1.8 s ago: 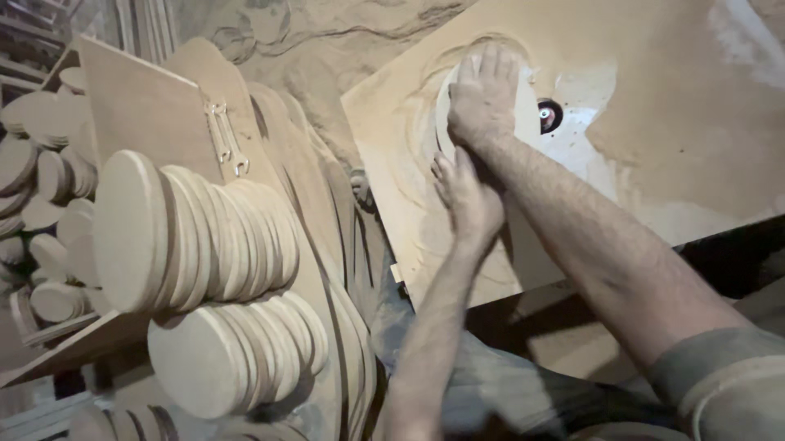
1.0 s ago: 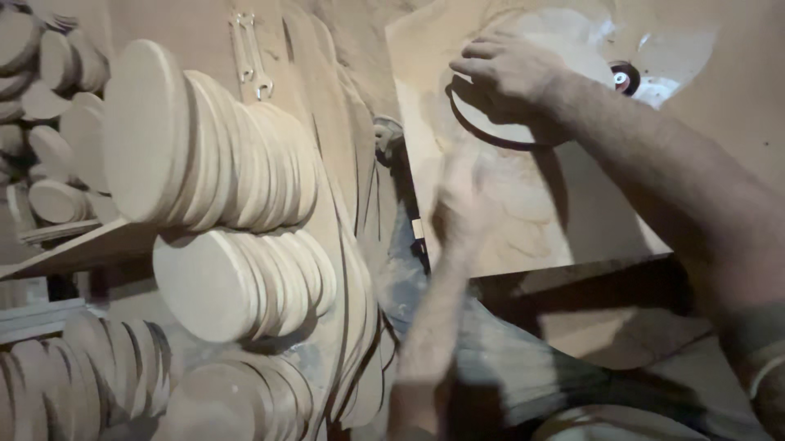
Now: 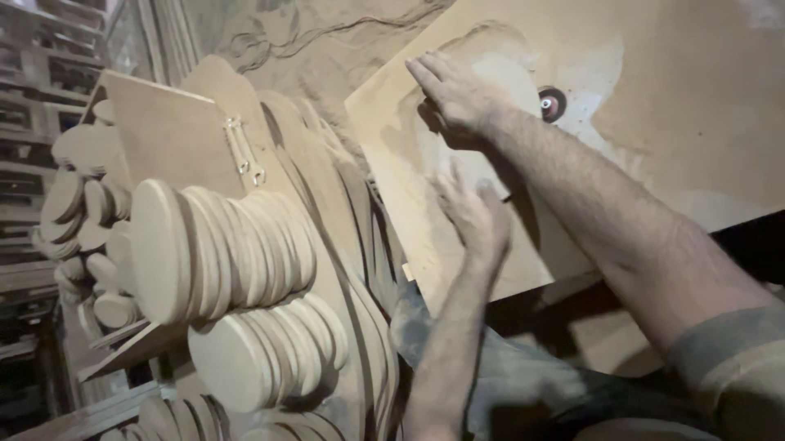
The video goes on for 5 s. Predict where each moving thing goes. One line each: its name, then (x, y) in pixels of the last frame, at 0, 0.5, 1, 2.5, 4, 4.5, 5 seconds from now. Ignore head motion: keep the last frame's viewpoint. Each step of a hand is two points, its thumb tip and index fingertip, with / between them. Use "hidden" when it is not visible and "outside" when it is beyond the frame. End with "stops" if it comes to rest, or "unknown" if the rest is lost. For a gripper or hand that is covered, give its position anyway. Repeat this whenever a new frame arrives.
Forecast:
oval wooden disc: (481, 113) (461, 203) (488, 347) (173, 435) (207, 432) stops
oval wooden disc: outside outside outside outside outside (502, 350) (493, 352)
left hand: (485, 186)/(452, 159) (579, 290)/(515, 238) (497, 350)/(496, 327) (241, 370)/(212, 379) (391, 431)/(353, 425) (523, 384)/(486, 353) (447, 323)/(425, 295)
right hand: (426, 109)/(416, 62) (406, 181)/(394, 142) (464, 223)/(459, 212) (275, 332)/(300, 329) (543, 307)/(496, 230) (547, 290)/(514, 254) (564, 300)/(522, 257)

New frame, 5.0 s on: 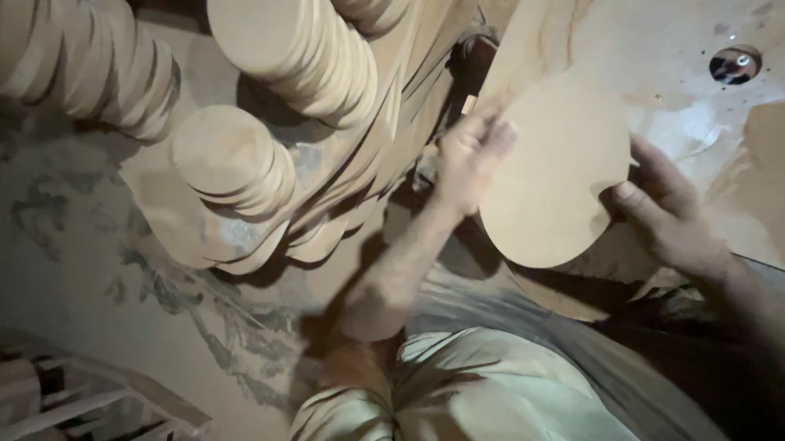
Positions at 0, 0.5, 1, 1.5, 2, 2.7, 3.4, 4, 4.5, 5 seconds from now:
oval wooden disc: (554, 169) (523, 160) (550, 164) (582, 145) (642, 125) (645, 123) (649, 114) (655, 92) (653, 95) (661, 106)
left hand: (512, 132)/(511, 98) (475, 120)/(496, 105) (489, 131)/(507, 117) (539, 129)/(538, 89) (547, 187)/(627, 104) (555, 171)/(641, 93) (568, 169)/(648, 79) (587, 170)/(637, 66) (585, 157)/(643, 63) (580, 130)/(678, 60)
right hand: (618, 191)/(617, 138) (573, 238)/(577, 172) (604, 215)/(619, 151) (613, 201)/(643, 151) (608, 220)/(664, 149) (588, 206)/(656, 146) (602, 204)/(661, 138) (646, 180)/(671, 138) (620, 157)/(646, 121) (636, 157)/(659, 112)

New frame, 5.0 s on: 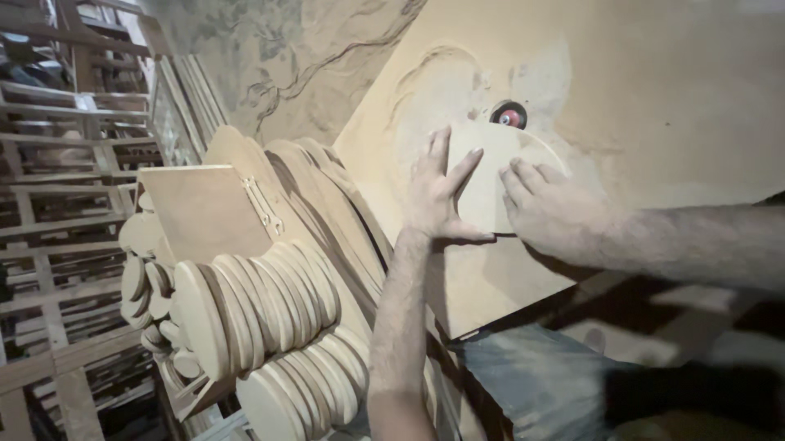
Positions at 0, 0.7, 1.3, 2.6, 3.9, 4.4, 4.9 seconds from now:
oval wooden disc: (509, 176) (486, 180) (500, 184) (482, 173) (472, 150) (468, 145) (472, 141)
left hand: (495, 232)/(480, 148) (510, 223)/(449, 171) (489, 247)/(452, 174) (514, 215)/(471, 194) (507, 204)/(472, 173) (498, 186)/(468, 158) (506, 171)/(476, 157)
right hand: (540, 220)/(513, 180) (536, 220)/(510, 189) (468, 190)/(455, 160) (452, 175)/(445, 166) (422, 140)/(415, 127) (424, 128)/(419, 115) (421, 145)/(413, 131)

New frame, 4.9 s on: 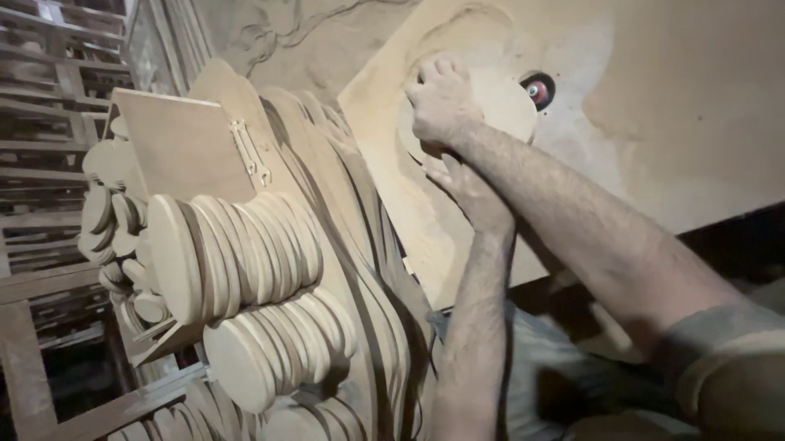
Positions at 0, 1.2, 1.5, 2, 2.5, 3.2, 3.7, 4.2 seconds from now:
oval wooden disc: (472, 119) (479, 130) (474, 119) (484, 160) (491, 167) (466, 105) (476, 169) (486, 158)
left hand: (502, 154)/(475, 135) (492, 189)/(452, 138) (494, 177)/(457, 150) (496, 211)/(476, 191) (469, 191)/(451, 133) (456, 124)/(442, 110) (474, 182)/(458, 162) (456, 146)/(451, 118)
right hand: (420, 117)/(414, 101) (415, 111)/(398, 91) (419, 94)/(404, 79) (442, 145)/(428, 123) (453, 125)/(446, 106) (413, 60)/(404, 46) (448, 126)/(439, 109) (462, 123)/(456, 109)

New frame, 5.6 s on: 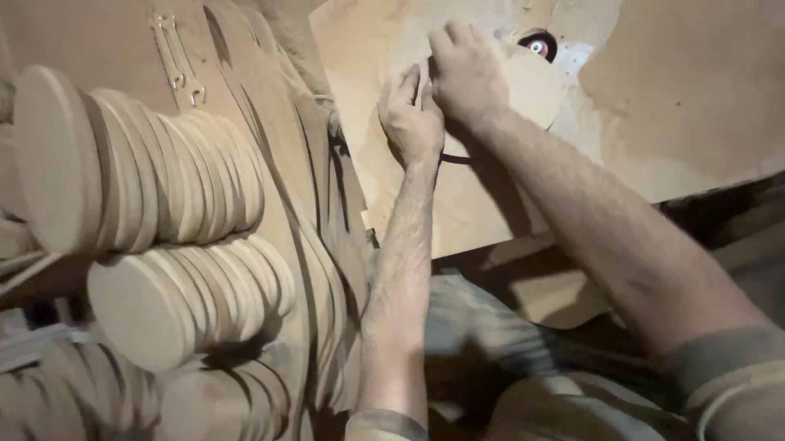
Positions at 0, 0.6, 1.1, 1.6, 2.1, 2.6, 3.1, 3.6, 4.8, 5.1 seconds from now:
oval wooden disc: (493, 96) (474, 102) (447, 114) (471, 91) (501, 92) (487, 94) (453, 55) (460, 52) (465, 14) (473, 87)
left hand: (425, 85)/(413, 64) (425, 77)/(424, 60) (418, 108)/(412, 84) (447, 118)/(427, 90) (485, 179)/(449, 134) (477, 151)/(441, 76) (460, 116)/(413, 76) (459, 127)/(420, 85) (462, 106)/(437, 77) (488, 189)/(460, 144)
right hand: (431, 66)/(434, 42) (435, 82)/(437, 71) unknown

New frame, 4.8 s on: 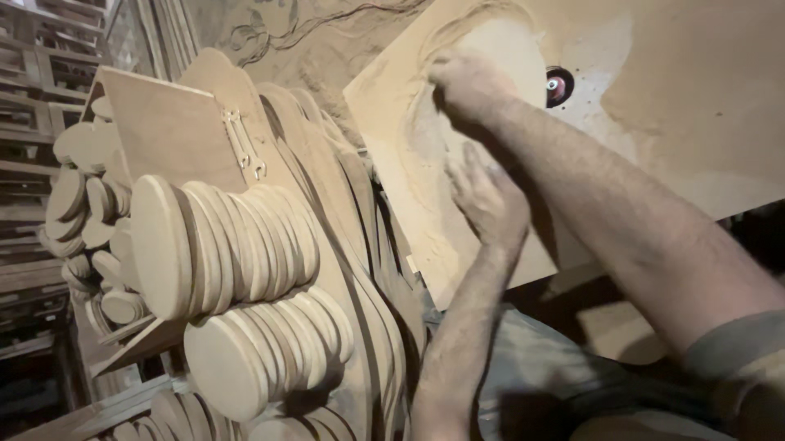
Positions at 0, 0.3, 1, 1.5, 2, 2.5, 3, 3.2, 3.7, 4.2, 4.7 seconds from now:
oval wooden disc: (488, 83) (505, 149) (490, 348) (459, 316) (468, 350) (472, 360) (442, 360) outside (236, 357) (246, 355) (246, 355)
oval wooden disc: (282, 431) (282, 431) (282, 431) (282, 431) (282, 431) (282, 431) (282, 431) (282, 431) (282, 431) (282, 431) outside
left hand: (497, 165)/(469, 143) (537, 239)/(500, 201) (476, 357)/(447, 335) (429, 357)/(397, 339) (412, 390)/(393, 358) (391, 361)/(391, 319) (441, 396)/(409, 367) outside/(329, 426) (241, 354)/(237, 344) (282, 384)/(255, 393) (350, 402)/(306, 421)
right hand: (443, 92)/(440, 88) (451, 143)/(451, 139) (542, 295)/(518, 272) (576, 286)/(509, 249) (545, 295)/(514, 254) (551, 325)/(519, 290) (537, 344)/(497, 304) (534, 337)/(501, 311) (542, 311)/(520, 287) (565, 297)/(543, 271) (558, 296)/(541, 270)

